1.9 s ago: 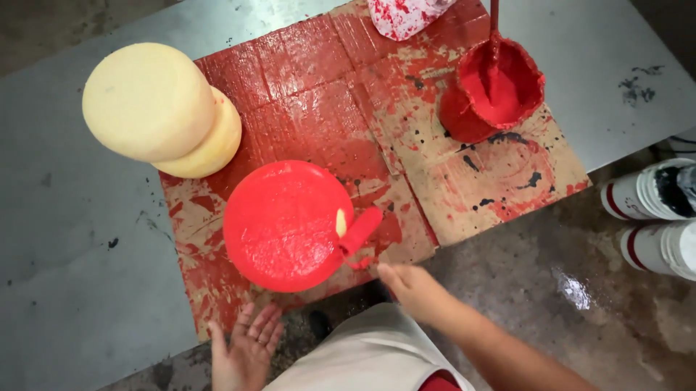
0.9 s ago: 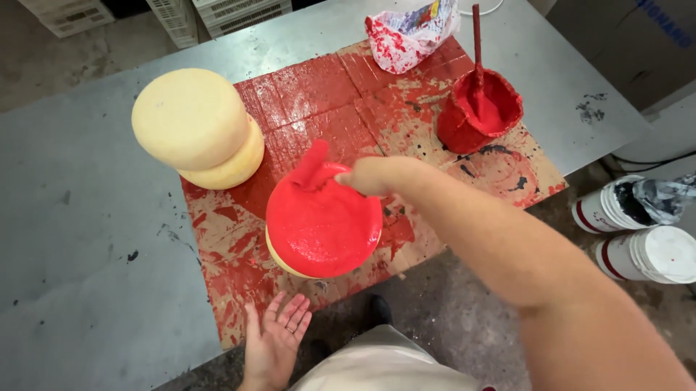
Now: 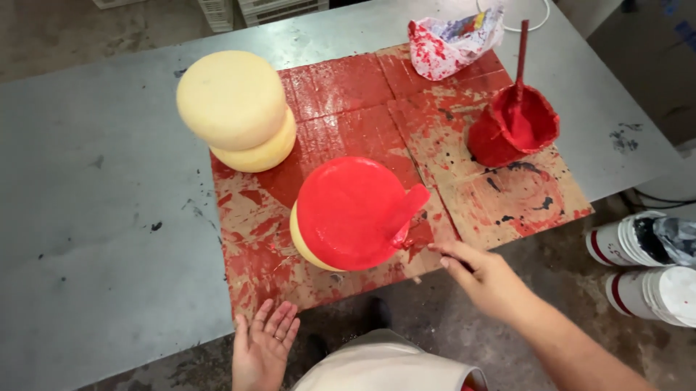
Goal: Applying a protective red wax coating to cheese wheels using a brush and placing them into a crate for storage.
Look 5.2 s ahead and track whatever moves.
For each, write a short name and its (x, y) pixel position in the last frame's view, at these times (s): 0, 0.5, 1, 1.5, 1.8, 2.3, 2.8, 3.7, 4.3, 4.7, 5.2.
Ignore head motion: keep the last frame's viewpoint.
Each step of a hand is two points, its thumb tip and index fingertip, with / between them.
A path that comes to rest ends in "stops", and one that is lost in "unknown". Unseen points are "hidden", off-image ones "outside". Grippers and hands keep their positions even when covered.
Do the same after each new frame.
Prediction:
small paint roller: (400, 222) (316, 202) (363, 229) (415, 199) (387, 265) (407, 239) (402, 210) (393, 240) (401, 205) (411, 211) (406, 252)
left hand: (237, 313)/(272, 302) (229, 323)/(263, 308) (243, 304)/(276, 296) (254, 291)/(284, 289) (251, 284)/(281, 284) (261, 285)/(289, 287) (273, 269)/(301, 279) (293, 270)/(309, 281) (296, 293)/(319, 292) (285, 304)/(315, 298) (263, 302)/(297, 298)
right hand: (445, 262)/(433, 250) (362, 218)/(352, 205) (405, 262)/(396, 240) (434, 240)/(425, 253) (404, 311)/(411, 333) (411, 282)/(404, 307) (410, 247)/(405, 272) (420, 274)/(430, 292) (422, 240)/(434, 258) (434, 260)/(442, 272) (430, 293)/(441, 321)

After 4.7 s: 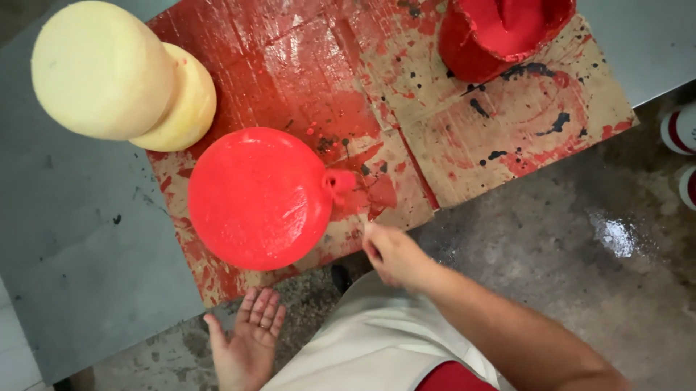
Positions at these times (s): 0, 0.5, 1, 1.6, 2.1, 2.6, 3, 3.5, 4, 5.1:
small paint roller: (338, 185) (330, 241) (302, 270) (335, 253) (238, 270) (330, 192) (342, 202) (306, 137) (323, 160) (332, 250)
left hand: (204, 316)/(256, 290) (191, 310)/(238, 291) (178, 308)/(226, 293) (150, 326)/(202, 303) (148, 331)/(198, 308) (169, 310)/(218, 290) (200, 287)/(250, 266) (202, 310)/(249, 287) (218, 317)/(264, 292) (193, 337)/(232, 310)
right hand: (371, 242)/(378, 257) (362, 285)/(371, 318) (318, 319)/(321, 346) (347, 299)/(344, 330) (272, 303)/(279, 333) (353, 230)/(357, 269) (372, 241)/(378, 273) (348, 163)/(375, 189) (365, 179)/(386, 202) (355, 281)/(369, 304)

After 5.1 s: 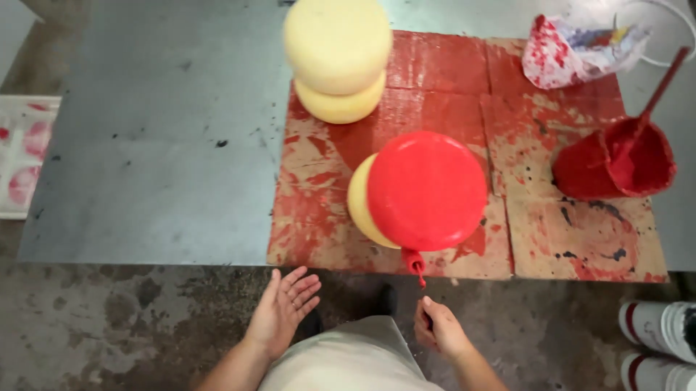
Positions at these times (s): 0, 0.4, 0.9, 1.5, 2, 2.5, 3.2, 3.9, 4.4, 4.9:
small paint roller: (414, 262) (347, 221) (333, 218) (381, 175) (450, 223) (459, 138) (479, 115) (680, 157) (626, 170) (627, 174)
left hand: (274, 271)/(306, 269) (238, 288)/(269, 281) (238, 280)/(267, 275) (273, 260)/(299, 259) (304, 245)/(327, 241) (323, 247)/(341, 240) (320, 246)/(337, 245) (312, 248)/(332, 251) (308, 255)/(326, 255) (331, 219)/(352, 225)
right hand: (425, 297)/(427, 325) (370, 259)/(366, 288) (376, 256)/(371, 289) (435, 226)/(443, 217) (497, 278)/(488, 264) (487, 192)/(473, 176) (489, 158)/(468, 156) (629, 206)/(619, 209) (582, 208)/(572, 214) unknown

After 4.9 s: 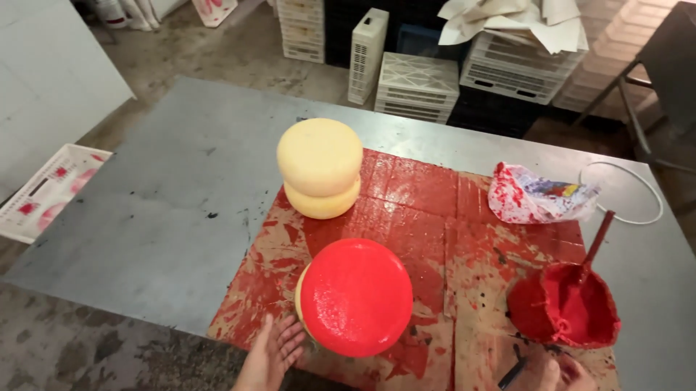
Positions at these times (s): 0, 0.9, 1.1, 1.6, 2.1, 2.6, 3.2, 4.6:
red-coated cheese wheel: (357, 296) (356, 296) (354, 297) (353, 302) (283, 313) (55, 359) outside (65, 212)
left hand: (265, 308)/(293, 319) (272, 286)/(314, 291) (274, 280)/(314, 289) (277, 284)/(309, 292) (203, 305)/(243, 310) outside/(11, 370) outside (39, 207)/(55, 219)

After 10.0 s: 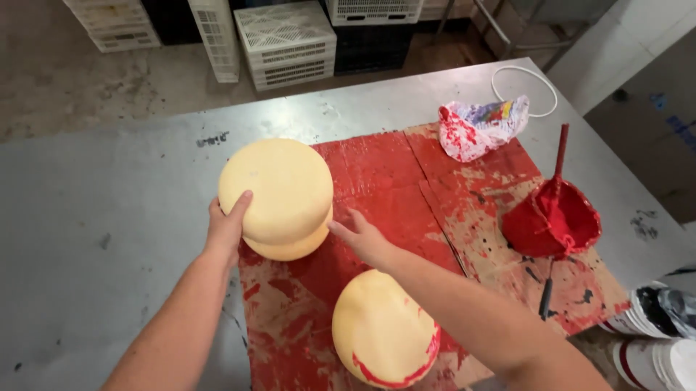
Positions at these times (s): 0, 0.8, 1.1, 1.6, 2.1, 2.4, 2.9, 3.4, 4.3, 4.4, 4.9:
small paint roller: (565, 241) (565, 241) (565, 241) (565, 241) (537, 238) (556, 230) (577, 218) (570, 214) (564, 213) (571, 212) (575, 215)
yellow cheese wheel: (276, 190) (353, 272) (387, 324) (373, 323) (388, 320) stops
left hand: (251, 190)/(220, 197) (338, 297)/(287, 266) (372, 343)/(324, 317) (370, 360)/(324, 335) (409, 331)/(379, 299) (405, 329)/(378, 301) (412, 332)/(378, 300) (412, 330)/(381, 299) (412, 331)/(385, 304) stops
right hand: (327, 225)/(344, 209) (401, 277)/(409, 253) (436, 327)/(432, 301) (534, 277)/(539, 268) (524, 284)/(525, 288) (563, 277)/(558, 287) (599, 253)/(591, 248) (592, 248)/(583, 244) (590, 248)/(581, 245) (590, 247)/(582, 245) (599, 248)/(590, 245)

